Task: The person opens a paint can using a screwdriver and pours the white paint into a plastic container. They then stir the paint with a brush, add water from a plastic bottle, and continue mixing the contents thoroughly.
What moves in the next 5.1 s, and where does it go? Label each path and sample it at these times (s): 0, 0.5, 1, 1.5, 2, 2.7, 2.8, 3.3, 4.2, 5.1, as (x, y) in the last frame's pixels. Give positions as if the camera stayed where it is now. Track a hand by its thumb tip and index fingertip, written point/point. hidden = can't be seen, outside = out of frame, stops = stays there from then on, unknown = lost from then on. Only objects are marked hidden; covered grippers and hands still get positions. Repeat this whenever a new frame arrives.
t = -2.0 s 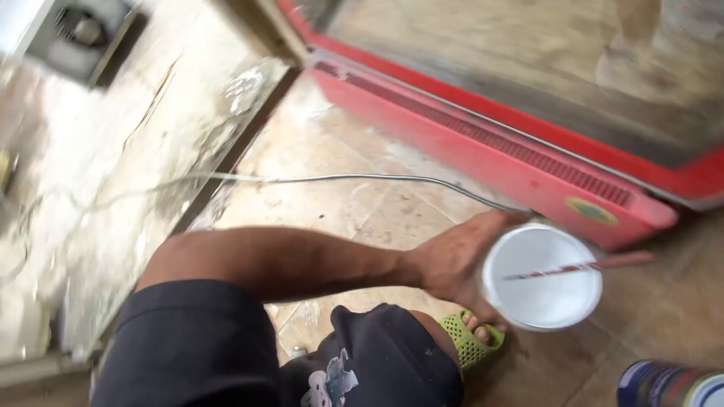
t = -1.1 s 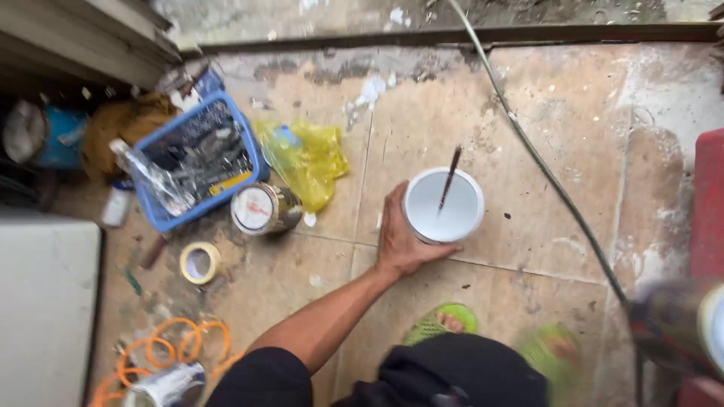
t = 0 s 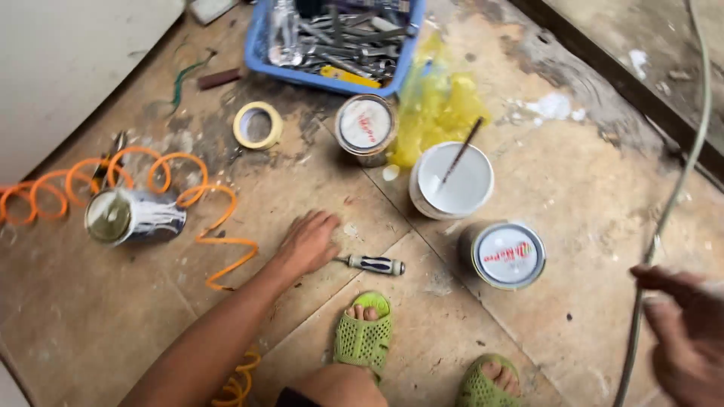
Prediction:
dark-sided MePro paint can: (501, 253) (501, 253) (501, 253) (513, 249) (509, 249) (509, 252) (510, 251) (513, 250) (528, 251) (524, 268)
blue-rimmed MePro can lid: (508, 254) (508, 254) (508, 254) (519, 248) (513, 247) (514, 250) (514, 250) (515, 248) (531, 250) (526, 266)
screwdriver with gray and blue handle: (364, 262) (391, 258) (511, 328) (581, 342) (596, 328) (593, 315) (593, 324) (592, 323) (608, 320) (611, 350)
left hand: (348, 242)/(349, 212) (356, 259)/(355, 251) (470, 310)/(473, 300) (517, 292)/(519, 214) (517, 288)/(512, 209) (518, 290)/(517, 209) (520, 291)/(520, 210) (518, 285)/(522, 202) (511, 288)/(557, 209) (497, 304)/(564, 238)
right hand: (652, 303)/(670, 272) outside (485, 339)/(497, 324) (577, 360)/(573, 369) (594, 343)/(617, 367) (592, 335)/(613, 355) (581, 340)/(607, 360) (582, 339)/(596, 346) (601, 329)/(605, 344) (603, 365)/(626, 368)

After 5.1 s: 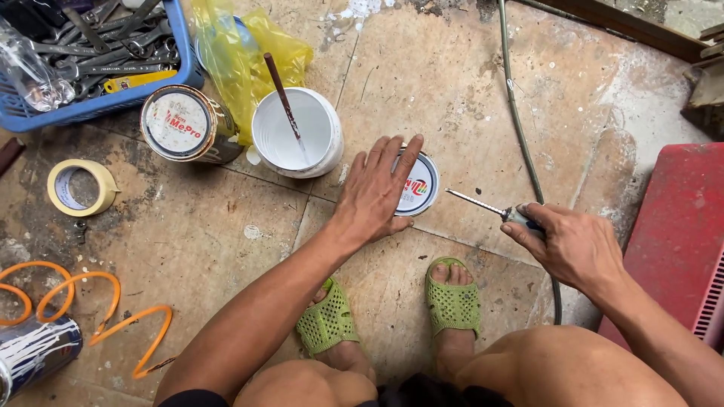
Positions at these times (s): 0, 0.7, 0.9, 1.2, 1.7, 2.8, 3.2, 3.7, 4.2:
dark-sided MePro paint can: (411, 184) (412, 184) (410, 183) (405, 186) (406, 187) (411, 194) (415, 199) (404, 192) (357, 150)
blue-rimmed MePro can lid: (411, 182) (413, 183) (412, 182) (406, 184) (405, 186) (412, 194) (425, 173) (256, 277) (277, 279)
screwdriver with gray and blue handle: (502, 214) (482, 225) (481, 223) (479, 222) (498, 187) (490, 185) (488, 197) (484, 207) (484, 207)
left hand: (408, 228)/(419, 141) (412, 220)/(427, 143) (411, 221)/(422, 158) (398, 222)/(418, 160) (399, 227)/(396, 154) (386, 212)/(432, 169) (431, 222)/(416, 133) (269, 315)/(246, 240) (273, 305)/(265, 252)
right hand: (506, 228)/(526, 217) (488, 227)/(489, 253) (485, 225)/(495, 253) (488, 231)/(504, 248) (499, 206)/(530, 202) (481, 210)/(498, 208) (439, 229)/(474, 178) (395, 227)/(434, 165) (404, 202)/(426, 87)

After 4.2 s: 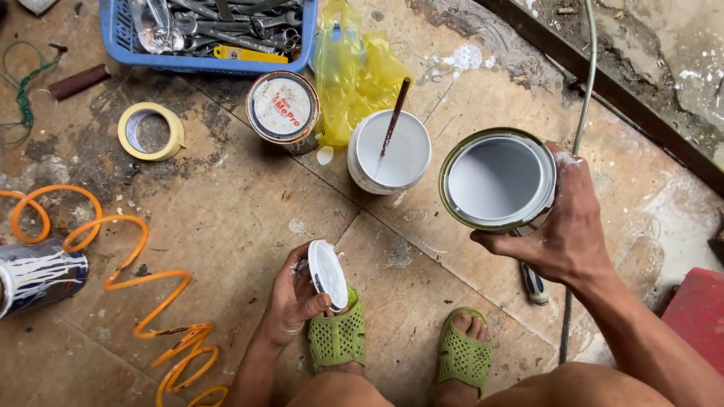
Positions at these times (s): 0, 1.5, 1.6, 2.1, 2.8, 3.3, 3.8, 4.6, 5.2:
dark-sided MePro paint can: (498, 183) (436, 122) (434, 123) (434, 120) (434, 117) (469, 138) (485, 161) (470, 189) (459, 268)
blue-rimmed MePro can lid: (328, 275) (328, 258) (327, 259) (329, 259) (331, 258) (332, 257) (340, 255) (386, 263) (428, 267)
left hand: (326, 299)/(317, 245) (321, 280)/(322, 234) (321, 279)/(322, 233) (325, 279)/(324, 234) (326, 278)/(326, 234) (327, 278)/(327, 233) (338, 280)/(332, 231) (385, 300)/(365, 223) (440, 310)/(429, 224)
right hand: (484, 241)/(548, 147) (456, 195)/(486, 87) (454, 193)/(482, 86) (452, 182)/(475, 88) (454, 174)/(472, 87) (466, 207)/(519, 121) (455, 225)/(519, 154) (432, 227)/(498, 180) (418, 291)/(469, 244)

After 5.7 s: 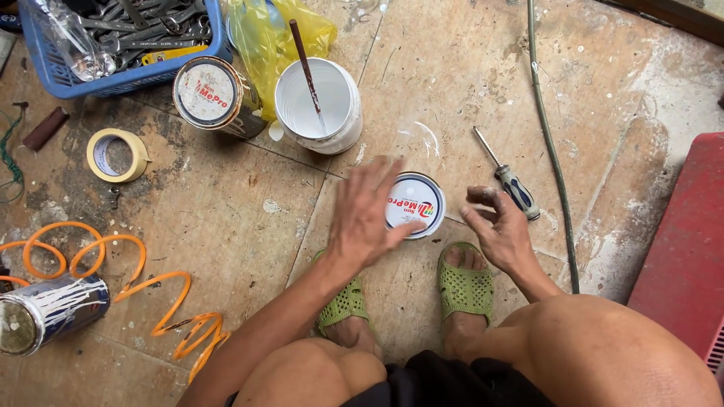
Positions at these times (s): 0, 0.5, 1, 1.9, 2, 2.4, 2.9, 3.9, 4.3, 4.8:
white plastic jar: (318, 105) (318, 105) (318, 105) (318, 105) (318, 105) (318, 105) (318, 105) (321, 109) (291, 162) (254, 184)
thin brown stirring stick: (305, 68) (305, 68) (305, 68) (305, 68) (305, 68) (305, 68) (305, 68) (307, 75) (282, 148) (284, 176)
dark-sided MePro paint can: (412, 206) (402, 201) (399, 197) (400, 200) (403, 194) (406, 208) (536, 134) (608, 110) stops
blue-rimmed MePro can lid: (412, 206) (408, 204) (407, 208) (405, 207) (407, 200) (406, 208) (556, 128) (653, 94) stops
left hand: (419, 233)/(395, 166) (399, 217)/(344, 176) (396, 218)/(347, 159) (394, 215)/(341, 168) (393, 219)/(342, 170) (374, 205)/(351, 185) (349, 178)/(344, 165) (346, 154)/(272, 95) (313, 206)/(245, 151) (282, 223)/(206, 176)
right hand: (456, 212)/(466, 187) (420, 196)/(443, 191) (417, 201)/(440, 201) (392, 185)/(419, 142) (390, 186)/(420, 141) (409, 244)/(436, 194) (501, 163)/(562, 128) (278, 52)/(309, 17) (265, 154)/(273, 148) (263, 173)/(266, 170)

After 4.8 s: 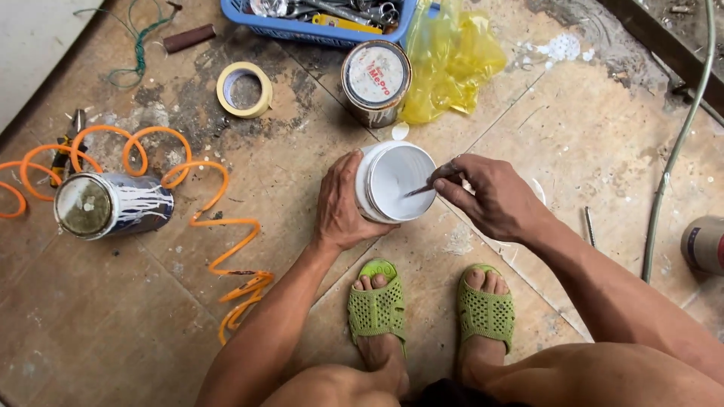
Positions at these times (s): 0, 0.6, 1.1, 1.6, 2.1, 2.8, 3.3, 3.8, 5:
white plastic jar: (395, 182) (399, 184) (398, 181) (397, 180) (399, 183) (397, 183) (390, 191) (342, 173) (361, 216)
thin brown stirring stick: (428, 188) (429, 173) (421, 159) (420, 161) (426, 163) (429, 169) (442, 185) (463, 161) (472, 176)
left hand: (401, 227)/(361, 158) (403, 225)/(365, 151) (402, 225)/(360, 155) (405, 225)/(362, 152) (406, 225)/(363, 155) (405, 225)/(363, 156) (400, 230)/(353, 161) (365, 211)/(324, 156) (388, 252)/(319, 194)
right hand: (433, 182)/(431, 178) (444, 169)/(432, 166) (428, 171)/(430, 168) (431, 172)/(435, 171) (442, 173)/(439, 172) (436, 177)/(435, 178) (456, 179)/(449, 184) (503, 162)/(491, 153) (524, 149)/(511, 156)

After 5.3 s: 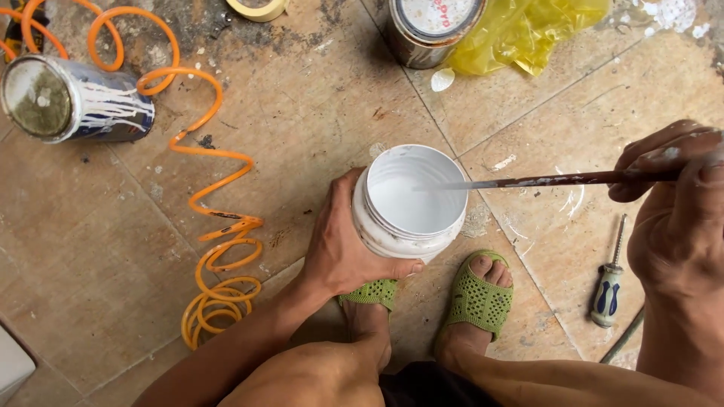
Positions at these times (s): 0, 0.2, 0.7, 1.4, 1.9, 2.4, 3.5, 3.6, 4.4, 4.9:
white plastic jar: (409, 206) (428, 219) (435, 206) (234, 119) (245, 193) (410, 172) (502, 144) (508, 139) (525, 148) (501, 133)
thin brown stirring stick: (566, 180) (578, 192) (580, 183) (437, 127) (309, 188) (479, 158) (556, 153) (553, 114) (612, 144) (561, 168)
left hand: (414, 267)/(363, 171) (434, 270)/(388, 184) (438, 255)/(391, 167) (299, 193)/(110, 106) (286, 229)/(150, 189) (413, 223)/(355, 137) (491, 198)/(458, 109) (488, 195)/(459, 110) (503, 205)/(493, 92) (483, 187)/(488, 81)
right hand: (712, 158)/(648, 164) outside/(654, 181) outside/(653, 173) (551, 124)/(502, 102) (315, 195)/(308, 179) (483, 172)/(474, 163) (575, 127)/(571, 129) (571, 124)/(568, 122) (637, 146)/(622, 146) (587, 161)/(572, 158)

